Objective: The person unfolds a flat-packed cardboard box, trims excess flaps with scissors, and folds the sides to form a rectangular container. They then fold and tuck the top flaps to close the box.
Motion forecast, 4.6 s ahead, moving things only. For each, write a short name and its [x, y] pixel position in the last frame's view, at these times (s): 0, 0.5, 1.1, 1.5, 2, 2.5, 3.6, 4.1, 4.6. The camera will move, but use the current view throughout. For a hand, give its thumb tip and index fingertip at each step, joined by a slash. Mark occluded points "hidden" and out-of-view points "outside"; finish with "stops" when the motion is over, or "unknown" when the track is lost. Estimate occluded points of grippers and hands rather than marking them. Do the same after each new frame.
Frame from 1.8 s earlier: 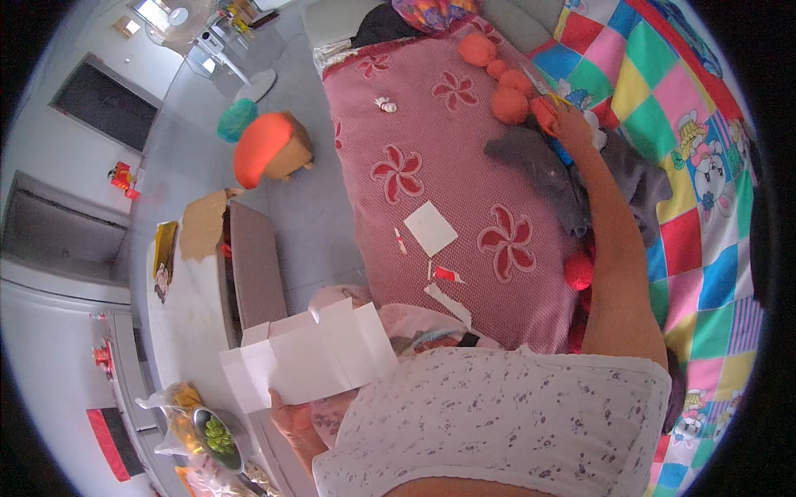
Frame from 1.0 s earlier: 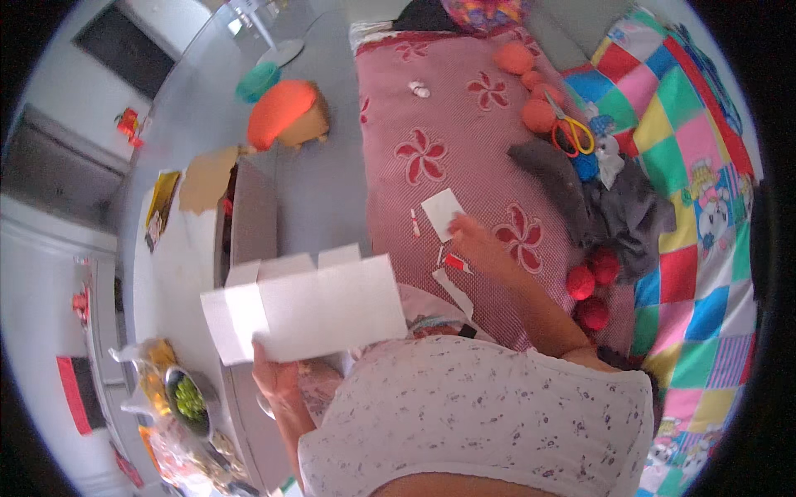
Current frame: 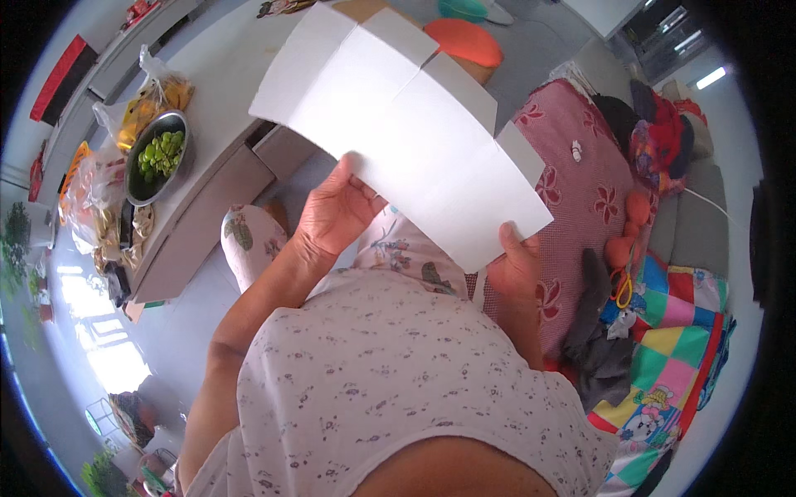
red and white cardboard box: [398, 137] [380, 143] [372, 140] [375, 144] [357, 138] [363, 135] [425, 140] [456, 173] [418, 122]
left hand: [344, 153]/[371, 147] [306, 145]/[338, 135] [334, 159]/[350, 150] [336, 154]/[350, 149] [317, 150]/[329, 145] [321, 147]/[333, 143] [352, 188]/[363, 168] [378, 216]/[394, 207] [363, 195]/[377, 164]
right hand: [501, 227]/[504, 201] [480, 223]/[482, 193] [476, 224]/[458, 209] [480, 167]/[466, 151] [476, 147]/[478, 140] [488, 145]/[490, 136] [503, 146]/[508, 114] [511, 150]/[514, 120] [478, 181]/[469, 145]

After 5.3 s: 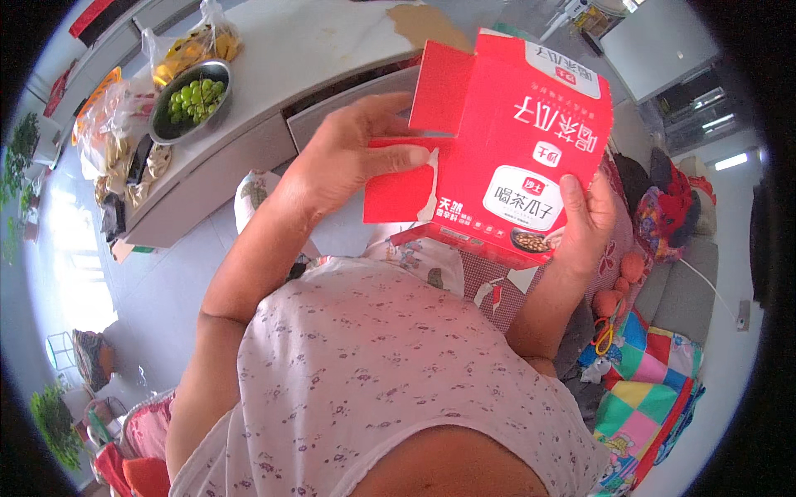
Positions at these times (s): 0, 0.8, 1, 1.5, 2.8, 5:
red and white cardboard box: [510, 168] [499, 191] [497, 193] [488, 197] [439, 158] [411, 162]
left hand: [421, 154]/[413, 106] [432, 195]/[444, 156] [431, 194]/[440, 159] [438, 185]/[449, 158] [417, 139]/[431, 132] [409, 148]/[414, 141]
right hand: [570, 175]/[570, 157] [574, 173]/[564, 150] [569, 175]/[560, 155] [549, 173]/[541, 159] [481, 194]/[491, 182] [460, 184]/[462, 175]

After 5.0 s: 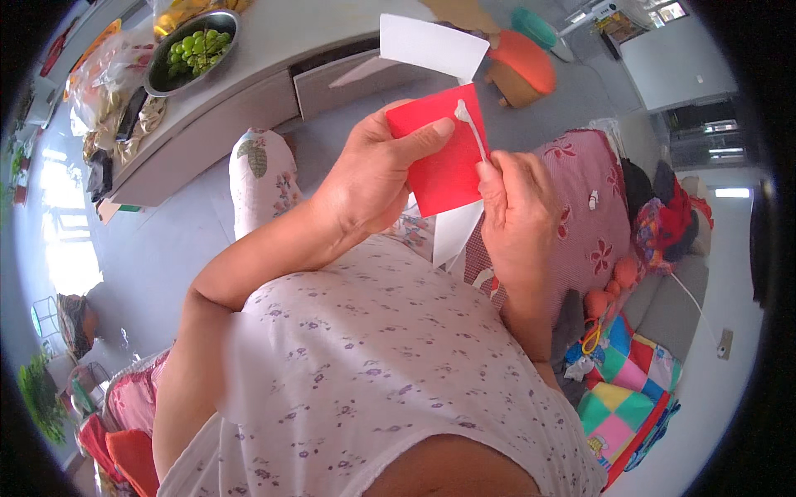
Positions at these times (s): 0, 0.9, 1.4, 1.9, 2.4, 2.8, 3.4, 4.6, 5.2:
red and white cardboard box: [445, 137] [377, 11] [361, 2] [344, 17] [339, 16] [342, 15] [341, 19] [347, 12] [339, 19]
left hand: [450, 121]/[452, 113] [381, 11]/[388, 9] [366, 1]/[369, 2] [346, 17]/[349, 15] [345, 24]/[344, 19] [346, 25]/[347, 19] [344, 23]/[345, 19] [346, 24]/[349, 21] [339, 19]/[345, 17]
right hand: [494, 168]/[497, 158] [415, 40]/[416, 36] [380, 23]/[386, 19] [372, 24]/[373, 21] [359, 26]/[364, 26] [357, 30]/[362, 27] [365, 26]/[364, 21] stops

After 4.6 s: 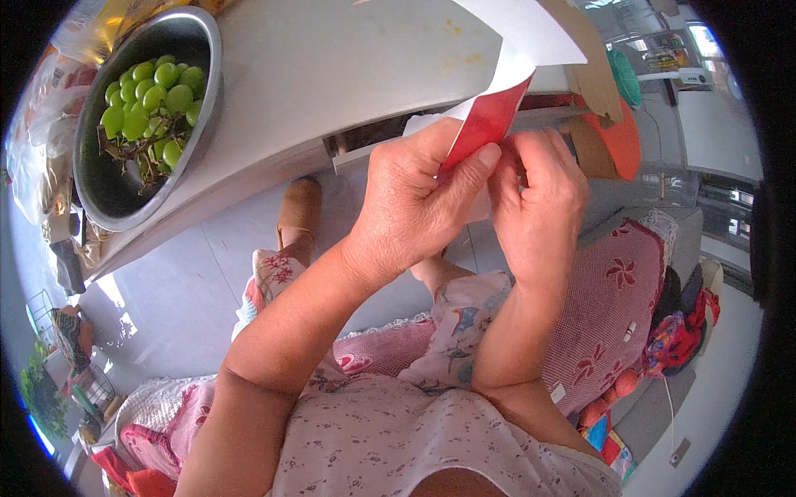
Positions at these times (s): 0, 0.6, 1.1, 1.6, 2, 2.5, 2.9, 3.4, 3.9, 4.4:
red and white cardboard box: [491, 106] [467, 112] [461, 114] [472, 109] [460, 103] [460, 99] [479, 161] [489, 174] [386, 47] [393, 63]
left hand: [492, 159]/[496, 145] [479, 140]/[487, 123] [460, 119]/[463, 97] [447, 118]/[447, 88] [438, 105]/[440, 77] [422, 91]/[436, 75] [442, 113]/[462, 93] [471, 144]/[480, 116] [455, 110]/[429, 55] [447, 138]/[432, 84]
right hand: [503, 165]/[516, 160] [506, 154]/[515, 150] [539, 145]/[536, 148] [563, 164]/[566, 164] [544, 154]/[536, 146] [544, 158]/[537, 146] [553, 150]/[567, 137] [588, 134]/[587, 129] [575, 228]/[567, 204] [529, 128]/[526, 117]

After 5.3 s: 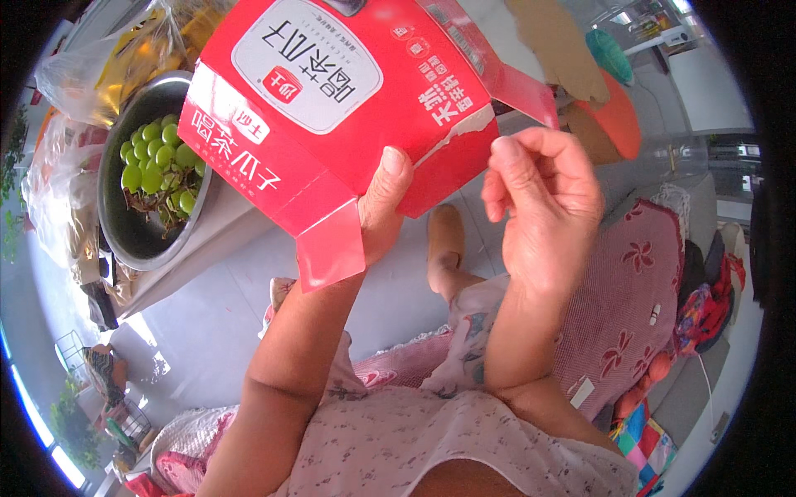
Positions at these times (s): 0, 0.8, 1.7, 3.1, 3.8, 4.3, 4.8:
red and white cardboard box: [336, 106] [350, 135] [391, 158] [365, 134] [352, 134] [356, 112] [359, 109]
left hand: [401, 143]/[394, 111] [461, 185]/[437, 150] [478, 192]/[451, 154] [474, 176]/[454, 143] [465, 164]/[454, 138] [415, 142]/[426, 121] [401, 131]/[408, 107]
right hand: [502, 138]/[508, 136] [498, 136]/[493, 136] [505, 145]/[500, 147] [514, 132]/[505, 139] [503, 134]/[512, 154] [491, 137]/[493, 136] [496, 141]/[501, 109]

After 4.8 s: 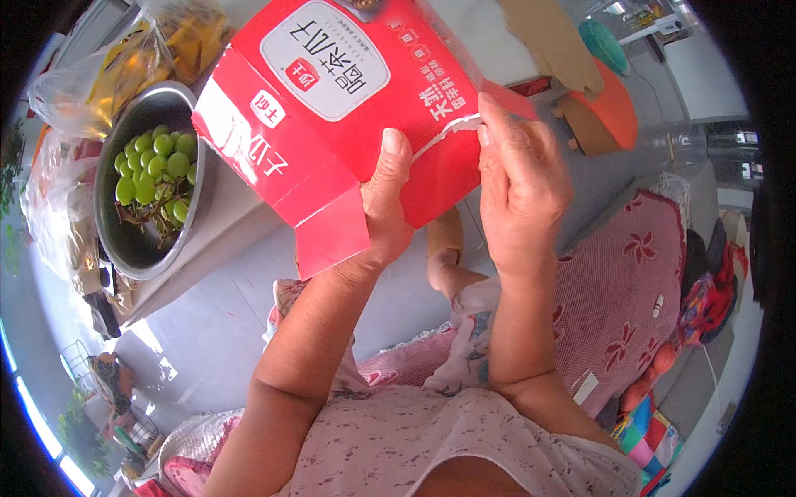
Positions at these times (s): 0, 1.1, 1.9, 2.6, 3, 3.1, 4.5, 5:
red and white cardboard box: [342, 112] [347, 120] [320, 124] [358, 148] [322, 120] [329, 108] [331, 108] [359, 109]
left hand: [385, 132]/[393, 106] [394, 140]/[397, 115] [436, 168]/[414, 131] [451, 186]/[430, 148] [432, 165]/[410, 127] [419, 153]/[400, 121] [383, 126]/[414, 99] [388, 128]/[421, 102]
right hand: [484, 137]/[487, 104] [468, 149]/[482, 131] [521, 138]/[514, 137] [506, 127]/[493, 155] [505, 131]/[499, 152] [502, 130]/[495, 152] [446, 152]/[445, 169] [461, 151]/[475, 130]

